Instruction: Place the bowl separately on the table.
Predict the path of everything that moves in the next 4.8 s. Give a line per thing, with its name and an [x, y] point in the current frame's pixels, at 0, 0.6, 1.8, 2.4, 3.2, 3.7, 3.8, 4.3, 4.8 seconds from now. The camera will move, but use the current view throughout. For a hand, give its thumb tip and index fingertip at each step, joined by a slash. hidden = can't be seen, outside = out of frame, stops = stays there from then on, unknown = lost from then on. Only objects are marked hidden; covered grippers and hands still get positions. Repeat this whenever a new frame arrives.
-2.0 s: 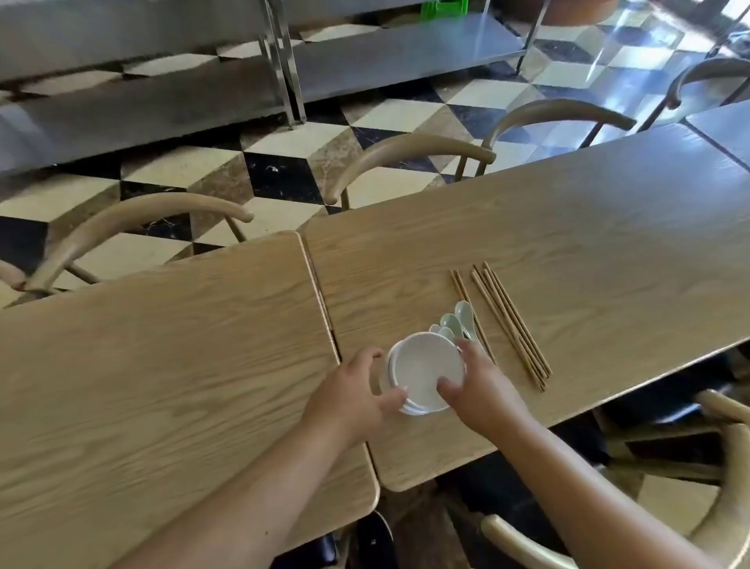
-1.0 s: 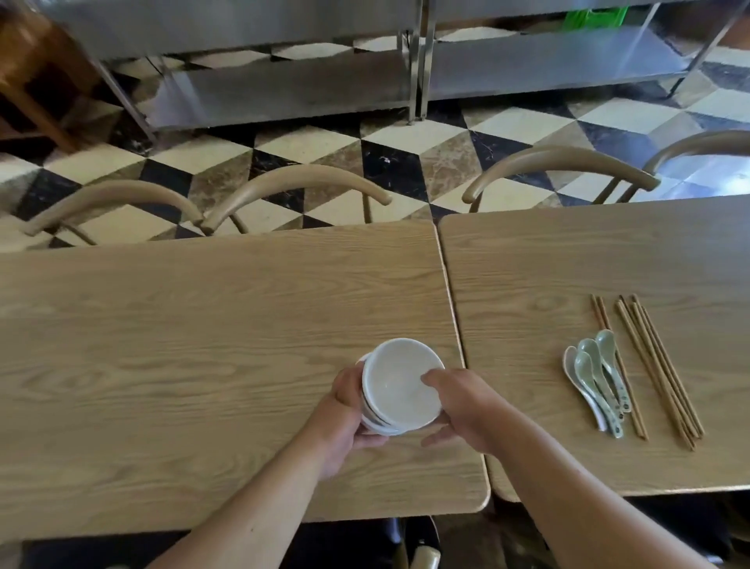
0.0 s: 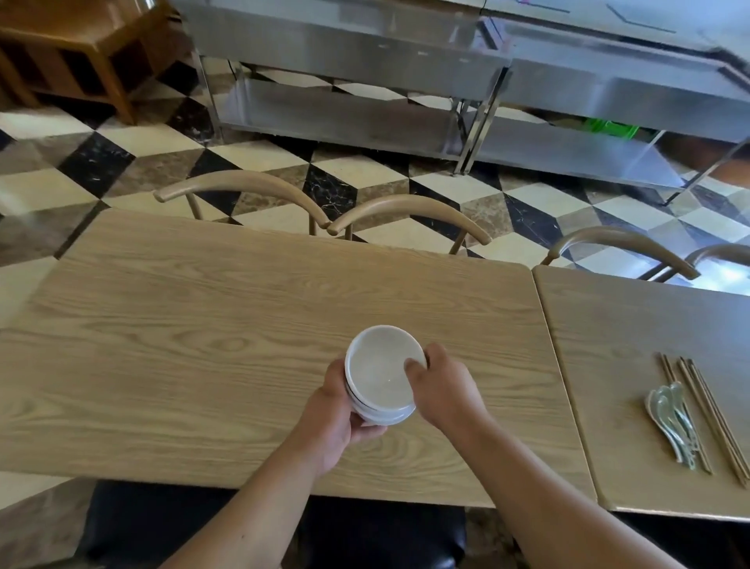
small white bowl: [386, 367] [439, 361] [444, 396] [432, 398] stops
small white bowl: [382, 377] [420, 384] [346, 397] [259, 396] [106, 351] [173, 387] [169, 389] [162, 382] [162, 382]
small white bowl: [381, 384] [423, 391] [355, 398] [261, 403] [64, 393] [44, 398] [33, 397] outside outside
small white bowl: [381, 391] [424, 397] [359, 400] [264, 406] [70, 400] [49, 401] [38, 401] outside outside
left hand: [350, 362]/[376, 372] [393, 353]/[417, 370] [351, 418]/[341, 396] [248, 424]/[246, 403] [58, 405]/[69, 369] [12, 425]/[18, 383] [3, 423]/[11, 381] outside outside
right hand: [414, 357]/[419, 371] [464, 347]/[469, 363] [471, 406]/[462, 389] [333, 365]/[338, 368] [134, 350]/[125, 362] [191, 404]/[198, 392] [189, 405]/[196, 394] outside/[17, 351] outside

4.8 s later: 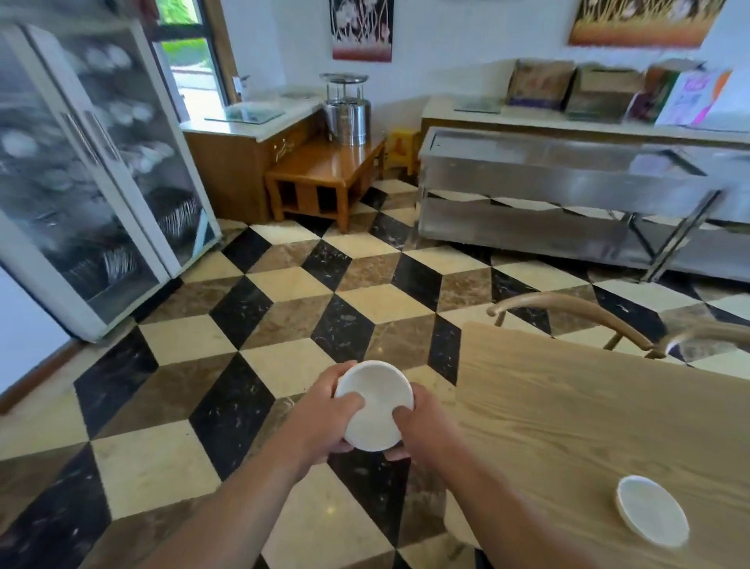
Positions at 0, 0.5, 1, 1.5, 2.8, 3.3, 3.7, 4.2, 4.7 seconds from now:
small white bowl: [374, 405] [382, 316] [419, 238] [461, 194] [649, 243] [658, 244] [612, 289] [583, 358] [591, 363]
small white bowl: [374, 408] [380, 315] [418, 232] [455, 186] [636, 229] [657, 231] [626, 270] [640, 345] [665, 357]
left hand: [365, 390]/[357, 361] [364, 288]/[363, 288] [406, 214]/[408, 214] [450, 165]/[454, 173] [652, 214]/[652, 222] [672, 224]/[681, 233] [638, 270]/[643, 280] [652, 339]/[665, 358] [684, 353]/[690, 371]
right hand: [391, 406]/[391, 387] [395, 321]/[397, 317] [430, 238]/[433, 237] [464, 188]/[469, 191] [654, 237]/[648, 245] [658, 233]/[661, 239] [604, 278]/[609, 284] [573, 342]/[576, 350] [594, 352]/[575, 361]

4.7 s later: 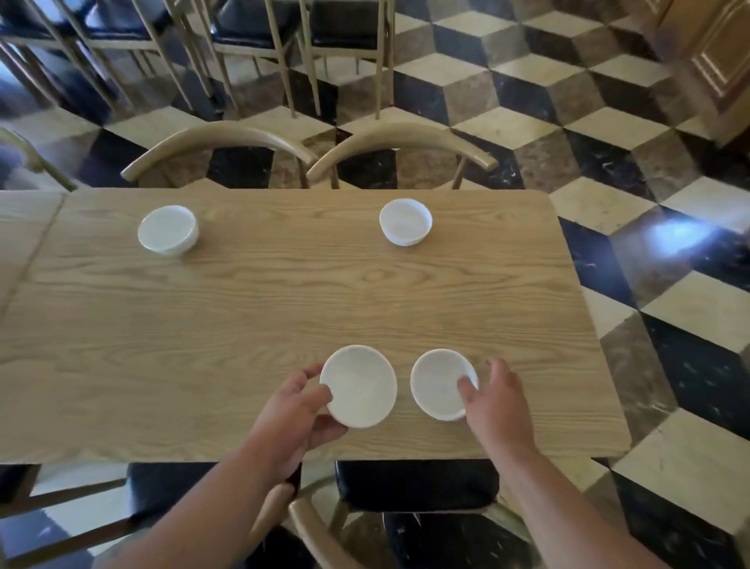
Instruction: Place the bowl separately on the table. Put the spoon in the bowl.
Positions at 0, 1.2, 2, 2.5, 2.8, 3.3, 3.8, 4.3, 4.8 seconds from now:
small white bowl: [357, 386] [125, 380] hidden hidden hidden hidden hidden hidden hidden
left hand: [329, 396]/[327, 370] [72, 380]/[85, 367] outside unknown
right hand: [460, 377]/[481, 362] [136, 376]/[164, 368] unknown

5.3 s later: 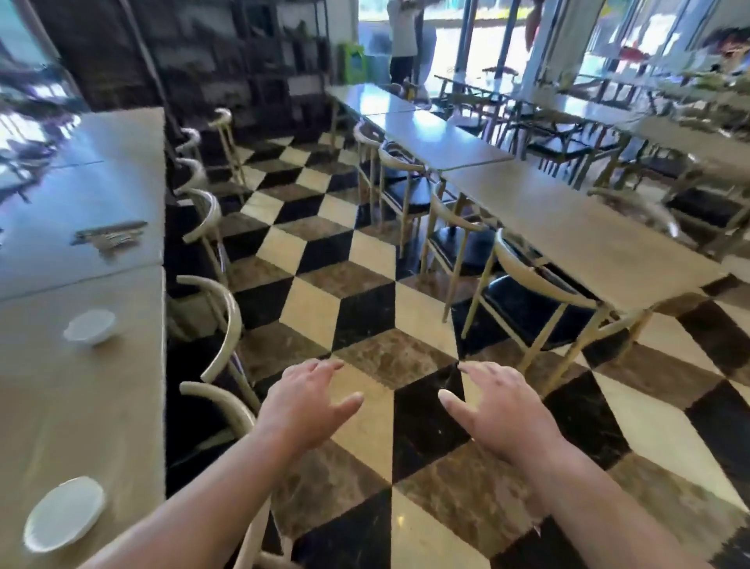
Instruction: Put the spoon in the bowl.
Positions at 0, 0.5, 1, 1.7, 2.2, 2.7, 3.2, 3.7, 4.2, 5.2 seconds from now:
pale green soup spoon: [117, 241] [117, 241] [117, 241] [117, 241] [117, 241] [117, 241] [108, 242] [95, 243] [75, 262] [92, 313]
white soup spoon: hidden hidden [112, 243] [112, 243] [112, 243] [112, 243] [103, 243] [92, 243] [71, 269] [79, 334]
pale green soup spoon: hidden hidden hidden [111, 235] [111, 235] [111, 235] [102, 238] [91, 239] [62, 265] [65, 330]
pale green soup spoon: hidden hidden hidden [108, 233] [108, 233] [108, 233] [99, 237] [90, 239] [57, 266] [58, 333]
left hand: [366, 389]/[342, 355] [313, 269]/[292, 261] [264, 209]/[242, 211] [167, 193]/[148, 203] [121, 187]/[102, 202] [117, 212]/[109, 229] [112, 235]/[119, 233] [103, 228]/[114, 229] [75, 254]/[88, 254] [79, 321]/[92, 315]
right hand: [440, 385]/[459, 358] [356, 247]/[368, 237] [305, 191]/[307, 186] [194, 163]/[190, 161] [137, 171]/[132, 171] [118, 213]/[115, 217] [117, 231]/[117, 230] [115, 234]/[117, 239] [81, 251]/[99, 251] [89, 298]/[94, 289]

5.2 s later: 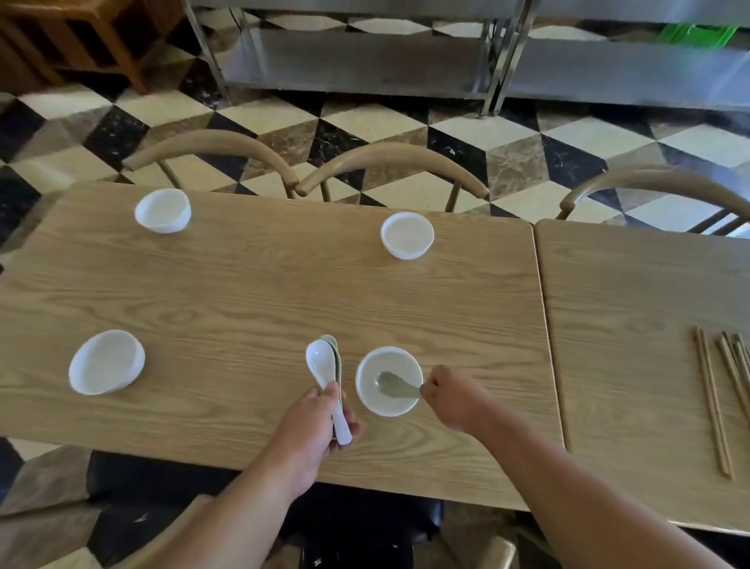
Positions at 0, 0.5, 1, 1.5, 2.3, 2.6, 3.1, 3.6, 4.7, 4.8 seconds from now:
white soup spoon: [326, 378] [302, 367] [35, 344] [78, 354] [120, 356] stops
pale green soup spoon: [334, 361] [309, 354] [37, 326] outside outside outside outside outside outside outside
pale green soup spoon: [334, 352] [310, 345] [42, 319] outside outside outside outside outside outside outside
left hand: [331, 385]/[345, 403] [303, 378]/[316, 393] [24, 362]/[25, 393] outside outside outside outside outside outside outside
right hand: [432, 385]/[441, 399] [402, 366]/[406, 359] [6, 397]/[10, 419] [77, 367]/[79, 381] outside outside outside outside outside outside

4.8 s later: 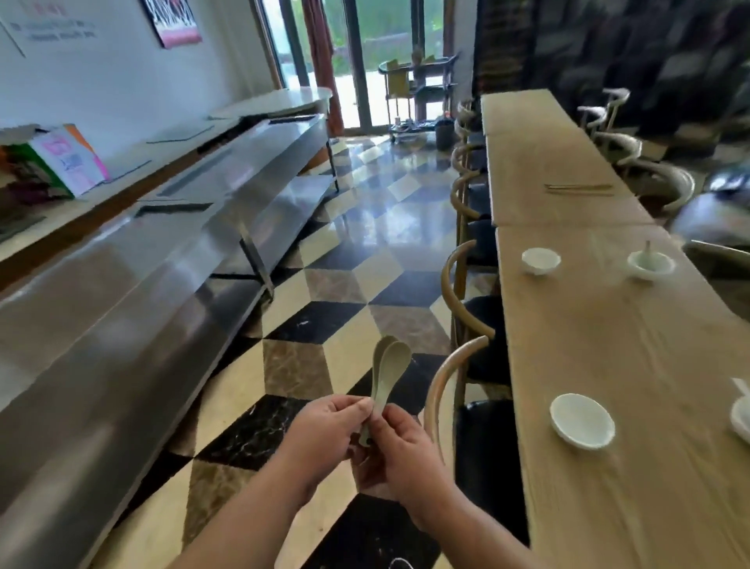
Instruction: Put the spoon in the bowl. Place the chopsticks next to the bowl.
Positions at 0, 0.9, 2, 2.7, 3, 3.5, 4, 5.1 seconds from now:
pale green soup spoon: [390, 373] [491, 257] [583, 430] [588, 449] [588, 449] [588, 449] [588, 449] hidden
pale green soup spoon: [382, 363] [480, 219] [581, 331] [582, 268] [546, 218] [540, 217] [540, 215] hidden
left hand: [365, 403]/[376, 407] [466, 257]/[469, 264] [559, 372]/[557, 375] [571, 322]/[570, 329] [546, 261]/[547, 270] [543, 256]/[545, 260] [562, 281]/[547, 283] outside
right hand: [373, 411]/[359, 418] [462, 250]/[452, 261] [594, 438]/[582, 442] [574, 317]/[567, 320] [549, 260]/[542, 262] [546, 260]/[542, 257] [567, 280]/[556, 289] outside

